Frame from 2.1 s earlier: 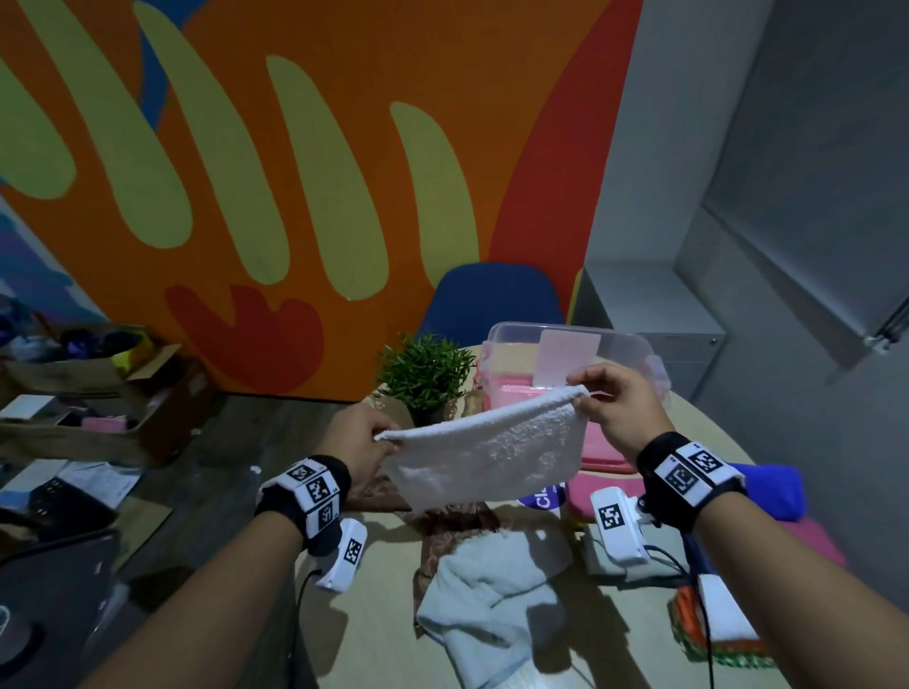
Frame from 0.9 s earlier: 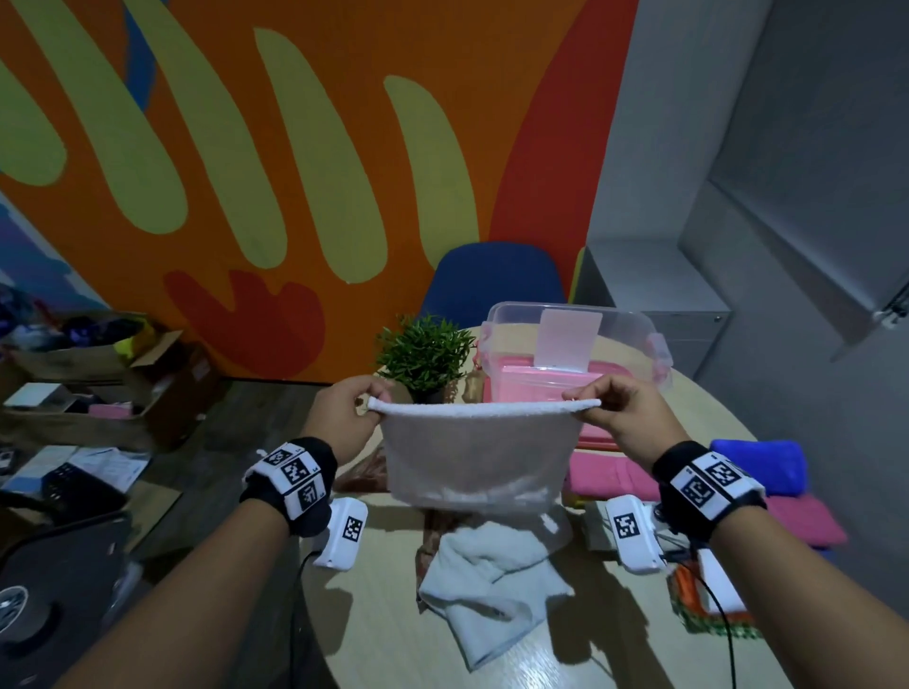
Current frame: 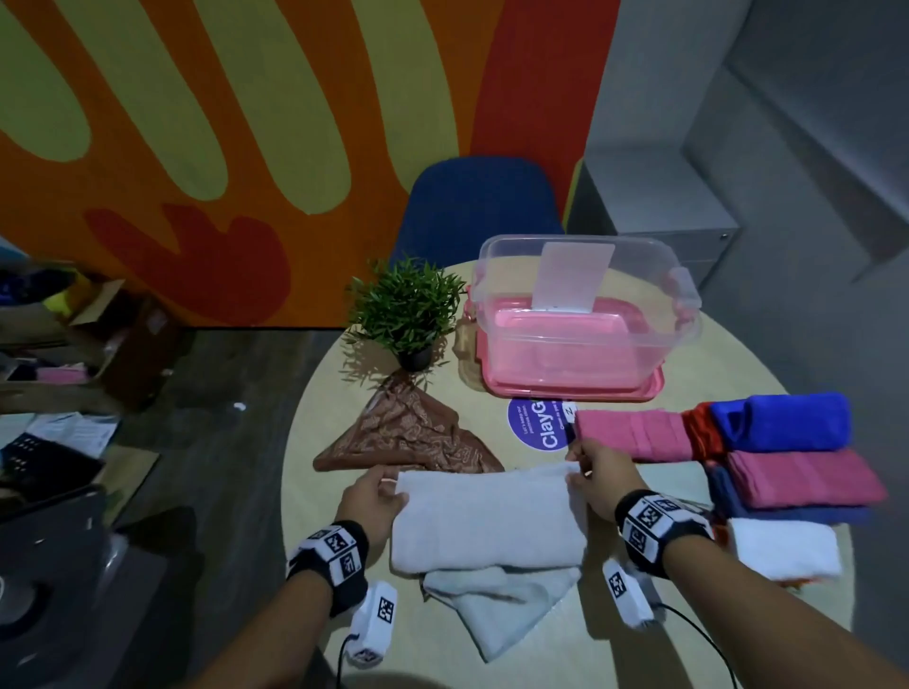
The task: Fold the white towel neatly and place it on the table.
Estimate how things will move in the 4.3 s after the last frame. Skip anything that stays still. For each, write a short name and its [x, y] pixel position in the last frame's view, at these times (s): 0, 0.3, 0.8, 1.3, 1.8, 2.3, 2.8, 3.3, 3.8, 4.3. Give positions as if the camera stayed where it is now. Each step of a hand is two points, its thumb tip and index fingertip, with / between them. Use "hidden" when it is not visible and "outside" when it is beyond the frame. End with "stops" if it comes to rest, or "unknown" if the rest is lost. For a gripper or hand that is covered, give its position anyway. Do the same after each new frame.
white towel: [489, 520] [481, 524] [483, 521] [482, 524] [469, 482] [513, 541] [591, 463] [557, 605] [547, 567] [545, 568]
left hand: [403, 493]/[398, 483] [416, 499]/[415, 481] [427, 530]/[408, 508] [431, 539]/[413, 561] [431, 446]/[447, 438] [492, 461]/[519, 411] [550, 467]/[562, 420] [515, 661]/[535, 627] [509, 523]/[512, 502] [521, 628]/[512, 592]
right hand: [572, 473]/[570, 460] [542, 503]/[537, 479] [532, 569]/[515, 528] [527, 598]/[509, 535] [483, 497]/[488, 426] [560, 492]/[549, 432] [601, 491]/[614, 464] [602, 681]/[592, 662] [580, 558]/[582, 516] [581, 649]/[562, 600]

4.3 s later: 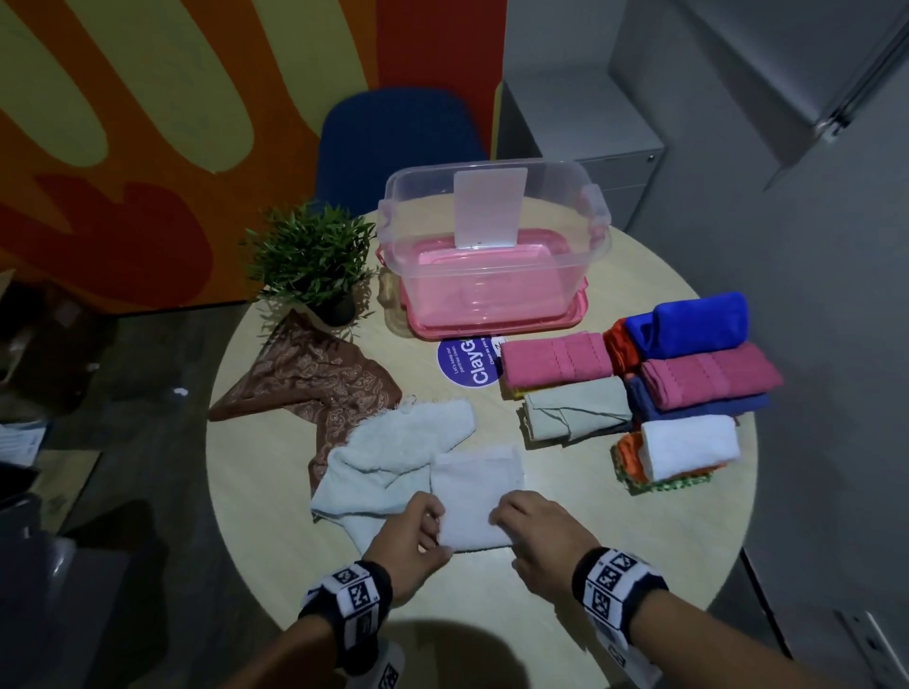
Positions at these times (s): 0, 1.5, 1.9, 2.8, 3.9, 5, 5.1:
white towel: [476, 496] [481, 499] [483, 497] [494, 507] [565, 470] [559, 402] [554, 402]
left hand: [454, 553]/[443, 523] [443, 479]/[452, 470] [463, 477]/[458, 466] [465, 477]/[464, 470] [545, 434]/[560, 438] [548, 402]/[536, 379] [547, 400]/[534, 379]
right hand: [514, 562]/[494, 522] [506, 484]/[511, 473] [510, 477]/[512, 469] [522, 497]/[528, 486] [616, 467]/[616, 459] [606, 387]/[602, 363] [599, 402]/[586, 385]

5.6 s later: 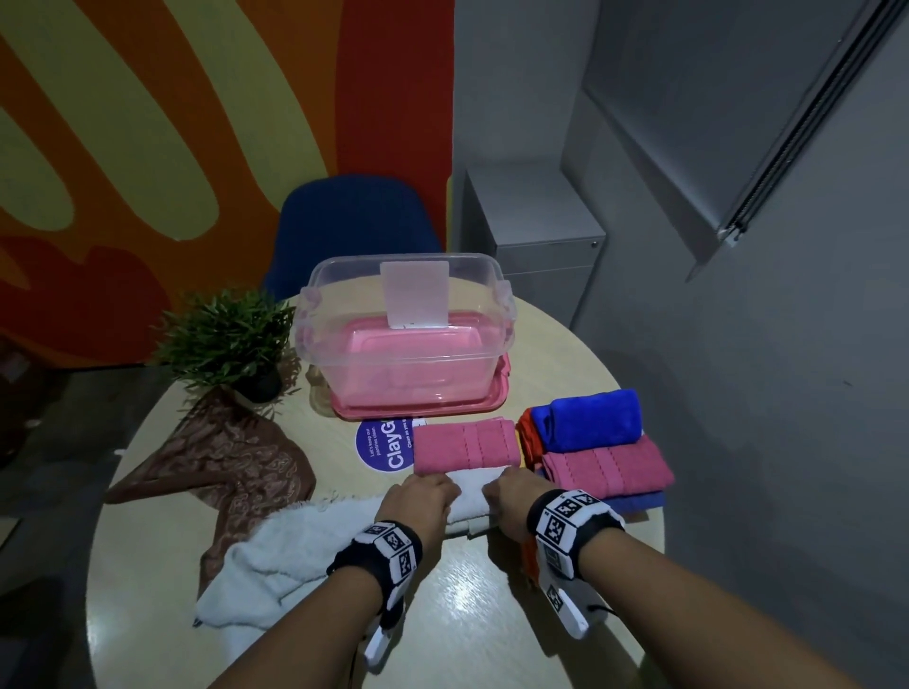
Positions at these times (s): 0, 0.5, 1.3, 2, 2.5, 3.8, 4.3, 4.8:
white towel: [473, 493] [469, 500] [428, 513] stops
off-white frayed towel: [284, 557] [284, 557] [314, 575] [294, 621] [254, 571] [284, 585] [299, 578] [304, 585]
left hand: [440, 510]/[453, 501] [445, 493]/[453, 488] [299, 593]/[323, 537] [285, 592]/[317, 565] [247, 491]/[268, 490] [192, 545]/[197, 543] [204, 550]/[214, 520] [211, 543]/[208, 519]
right hand: [502, 513]/[499, 497] [488, 494]/[490, 491] [355, 593]/[355, 552] [351, 549]/[362, 525] [301, 458]/[292, 449] [389, 530]/[391, 528] [395, 576]/[407, 575] [403, 603]/[418, 595]

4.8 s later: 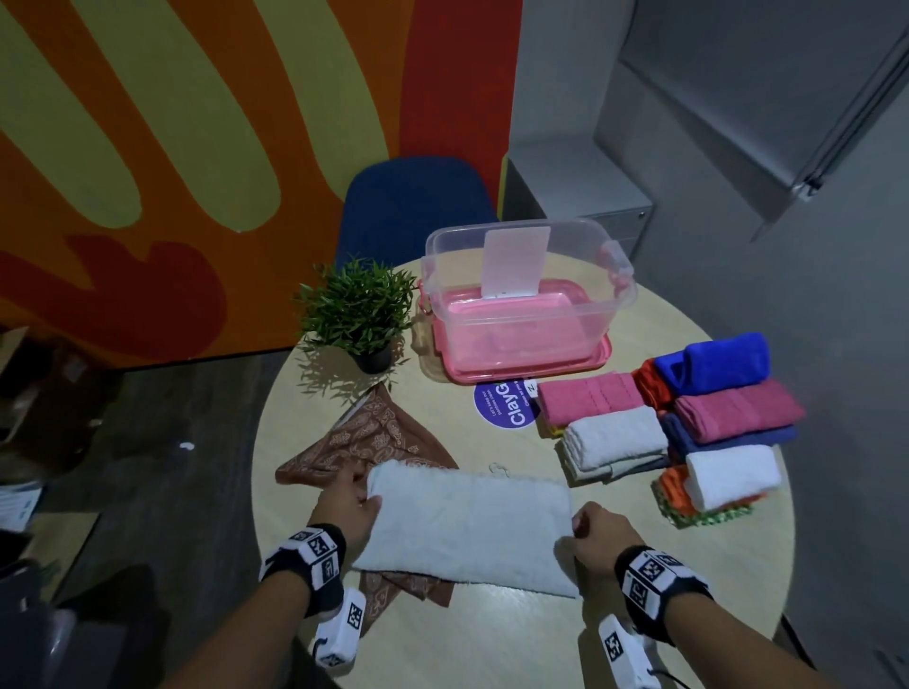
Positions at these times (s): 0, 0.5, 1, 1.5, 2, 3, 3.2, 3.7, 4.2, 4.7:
off-white frayed towel: [470, 528] [470, 522] [470, 513] [475, 480] [476, 517] [515, 492] [515, 466] [533, 581] [529, 563] [526, 577]
left hand: [377, 496]/[365, 476] [367, 531]/[352, 532] [356, 553]/[373, 537] [343, 444]/[341, 449] [379, 464]/[369, 466] [457, 466]/[463, 462] [463, 465]/[469, 435] [496, 605]/[492, 592] [489, 536]/[490, 522] [503, 557]/[493, 533]
right hand: [565, 540]/[577, 532] [556, 558]/[574, 552] [572, 565]/[567, 535] [581, 441]/[591, 442] [561, 456]/[573, 464] [560, 455]/[556, 440] [568, 453]/[568, 447] [594, 607]/[578, 595] [571, 541]/[567, 533] [555, 586]/[562, 565]

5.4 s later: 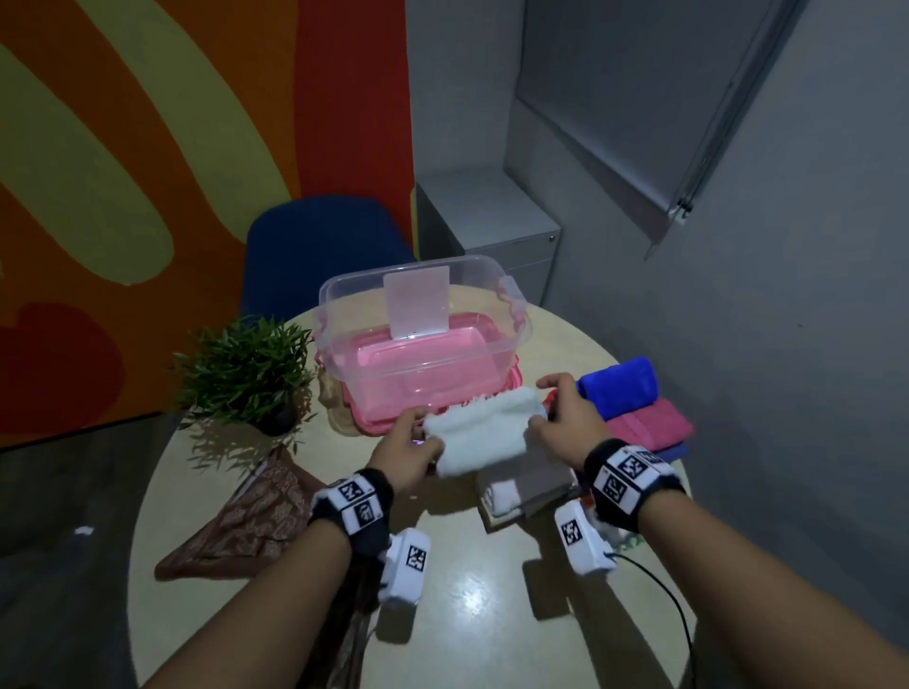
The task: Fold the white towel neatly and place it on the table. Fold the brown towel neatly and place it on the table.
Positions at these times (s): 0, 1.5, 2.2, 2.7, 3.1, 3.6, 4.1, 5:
brown patterned towel: [263, 523] [257, 588] [315, 621] [361, 597] outside outside [371, 663] [361, 644]
left hand: [437, 442]/[437, 414] outside/[301, 616] [327, 528]/[320, 527] [205, 458]/[240, 435] [220, 558]/[198, 578] outside [319, 634]/[296, 597] [295, 614]/[302, 622]
right hand: [533, 418]/[539, 387] [365, 663]/[340, 627] [433, 468]/[423, 471] [458, 396]/[442, 398] [436, 490]/[445, 491] [482, 628]/[480, 628] [447, 587]/[435, 536] [446, 543]/[441, 540]

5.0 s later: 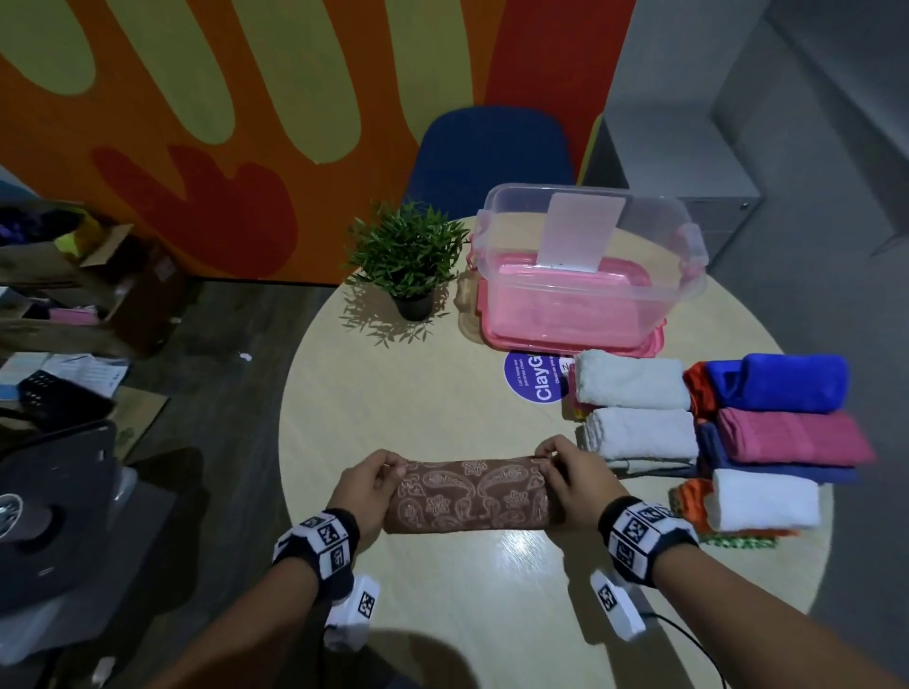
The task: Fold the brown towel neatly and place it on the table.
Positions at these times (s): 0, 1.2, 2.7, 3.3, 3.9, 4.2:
brown patterned towel: [470, 496] [451, 503] [470, 487] [469, 478] [474, 468] [475, 466]
left hand: [401, 463]/[405, 472] [405, 598]/[437, 541] [442, 468]/[430, 470] [454, 507]/[465, 496] [466, 452]/[465, 450] [464, 443]/[465, 443]
right hand: [542, 461]/[539, 458] [506, 601]/[472, 550] [500, 489]/[511, 481] [498, 491]/[495, 492] [486, 468]/[491, 469] [499, 475]/[494, 456]

